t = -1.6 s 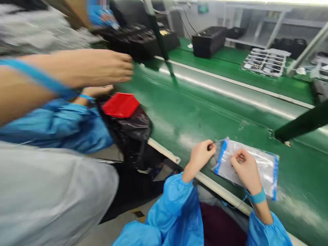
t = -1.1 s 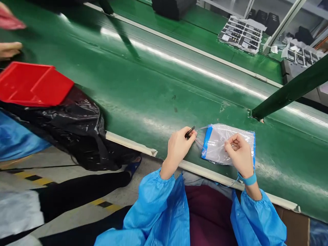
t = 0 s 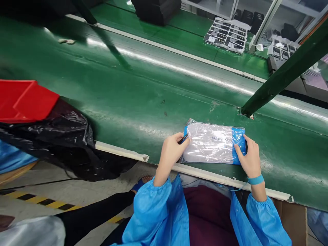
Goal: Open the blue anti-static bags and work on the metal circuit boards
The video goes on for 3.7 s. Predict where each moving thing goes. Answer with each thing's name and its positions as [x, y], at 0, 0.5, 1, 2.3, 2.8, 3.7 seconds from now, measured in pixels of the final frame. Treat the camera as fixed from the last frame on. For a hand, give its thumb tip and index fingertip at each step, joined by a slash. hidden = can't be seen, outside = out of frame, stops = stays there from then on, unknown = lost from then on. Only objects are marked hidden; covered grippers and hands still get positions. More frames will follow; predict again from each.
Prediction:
black tweezers: [183, 139] [142, 137] [38, 133] [171, 123] [170, 128] hidden
clear plastic bag of blue sheets: [215, 143] [221, 144] [212, 145] [223, 167] stops
grey sheet with blue backing: [209, 143] [165, 137] [93, 132] [214, 135] [206, 140] [199, 144]
left hand: [189, 138]/[187, 143] [140, 134]/[142, 136] [67, 123]/[90, 122] [191, 122]/[187, 113] [188, 130]/[183, 124] [182, 139]/[178, 136]
right hand: [237, 144]/[242, 136] [236, 145]/[244, 137] [223, 148]/[232, 140] [254, 137]/[240, 126] [238, 139]/[227, 134] [227, 153]/[226, 151]

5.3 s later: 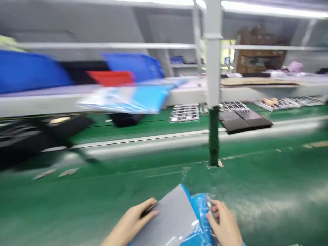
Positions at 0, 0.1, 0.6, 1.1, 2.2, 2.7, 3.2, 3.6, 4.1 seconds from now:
black tweezers: [149, 209] [156, 206] hidden hidden hidden hidden hidden hidden hidden
clear plastic bag of blue sheets: [201, 220] [205, 214] [203, 213] stops
grey sheet with blue backing: [168, 221] [175, 220] [182, 209] stops
blue bag with white label: [131, 98] [131, 98] [130, 91] [133, 108] [110, 110] [243, 148] outside outside outside
left hand: [161, 209]/[156, 213] [164, 210]/[160, 213] [138, 92]/[132, 109] [148, 124]/[149, 128] unknown
right hand: [211, 215]/[210, 204] [213, 210]/[213, 201] [188, 160]/[188, 155] [163, 104]/[168, 110] [136, 105]/[156, 104] unknown

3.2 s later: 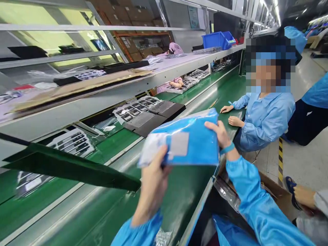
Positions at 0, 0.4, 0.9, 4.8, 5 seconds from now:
blue bag with white label: [182, 140] [218, 130] [214, 131] stops
left hand: [167, 145]/[162, 151] [209, 130]/[204, 138] [179, 169]/[186, 170] outside outside
right hand: [202, 123]/[209, 125] [222, 125]/[224, 129] [200, 168]/[197, 163] [158, 220]/[173, 214] [155, 221]/[169, 215]

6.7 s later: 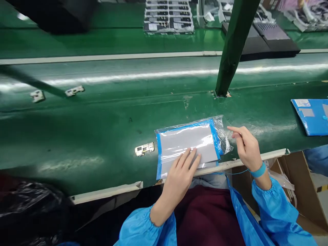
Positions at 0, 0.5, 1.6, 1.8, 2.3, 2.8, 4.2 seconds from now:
black tweezers: hidden hidden [213, 101] [208, 92] [207, 96] [207, 97] hidden
grey sheet with blue backing: [188, 148] hidden [183, 119] [182, 119] [182, 119] [185, 119] [184, 122]
right hand: [236, 135]/[227, 130] [204, 131]/[201, 125] [207, 102]/[205, 95] [200, 93]/[199, 97] [199, 101]/[205, 102] [202, 103]/[206, 103] [206, 113]/[202, 111]

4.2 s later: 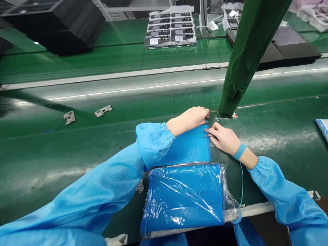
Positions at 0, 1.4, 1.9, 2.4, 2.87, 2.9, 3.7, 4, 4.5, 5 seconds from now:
black tweezers: hidden [210, 133] [210, 135] [211, 136] [206, 134] [206, 134] [219, 122] [218, 116] stops
grey sheet with blue backing: [186, 145] [183, 146] [181, 146] [179, 146] [181, 146] [181, 146] [181, 146] [180, 147] stops
left hand: [203, 120]/[206, 119] [195, 124]/[199, 127] [170, 127]/[176, 128] [170, 127]/[178, 124] [194, 123]/[197, 123] [193, 123]/[196, 124] [189, 127]/[193, 129] [194, 126]/[191, 129] [194, 125]/[200, 124] [194, 130]/[204, 127]
right hand: [210, 135]/[205, 131] [211, 130]/[206, 128] [212, 131]/[207, 128] [211, 133]/[206, 127] [209, 132]/[202, 128] [209, 132]/[202, 127] [213, 123]/[207, 124] [214, 111]/[209, 118] [207, 117]/[209, 117] [206, 116]/[210, 119]

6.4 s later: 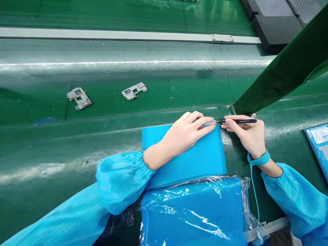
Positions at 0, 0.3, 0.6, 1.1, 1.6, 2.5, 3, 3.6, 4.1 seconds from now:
black tweezers: [238, 122] [239, 121] [247, 121] [245, 122] [247, 122] stops
grey sheet with blue backing: [184, 155] [185, 155] [189, 153] [186, 152] [187, 152] [187, 153] [184, 151] [182, 147] [182, 147]
left hand: [207, 131]/[213, 126] [207, 131]/[214, 127] [203, 126]/[210, 125] [198, 121]/[204, 118] [216, 123]/[216, 121] [184, 120]/[181, 121] [173, 126]/[171, 128] [175, 127]/[175, 131] [179, 96]/[178, 95]
right hand: [224, 119]/[224, 119] [225, 118]/[226, 117] [233, 118]/[233, 116] [234, 119]/[232, 117] [238, 118]/[233, 116] stops

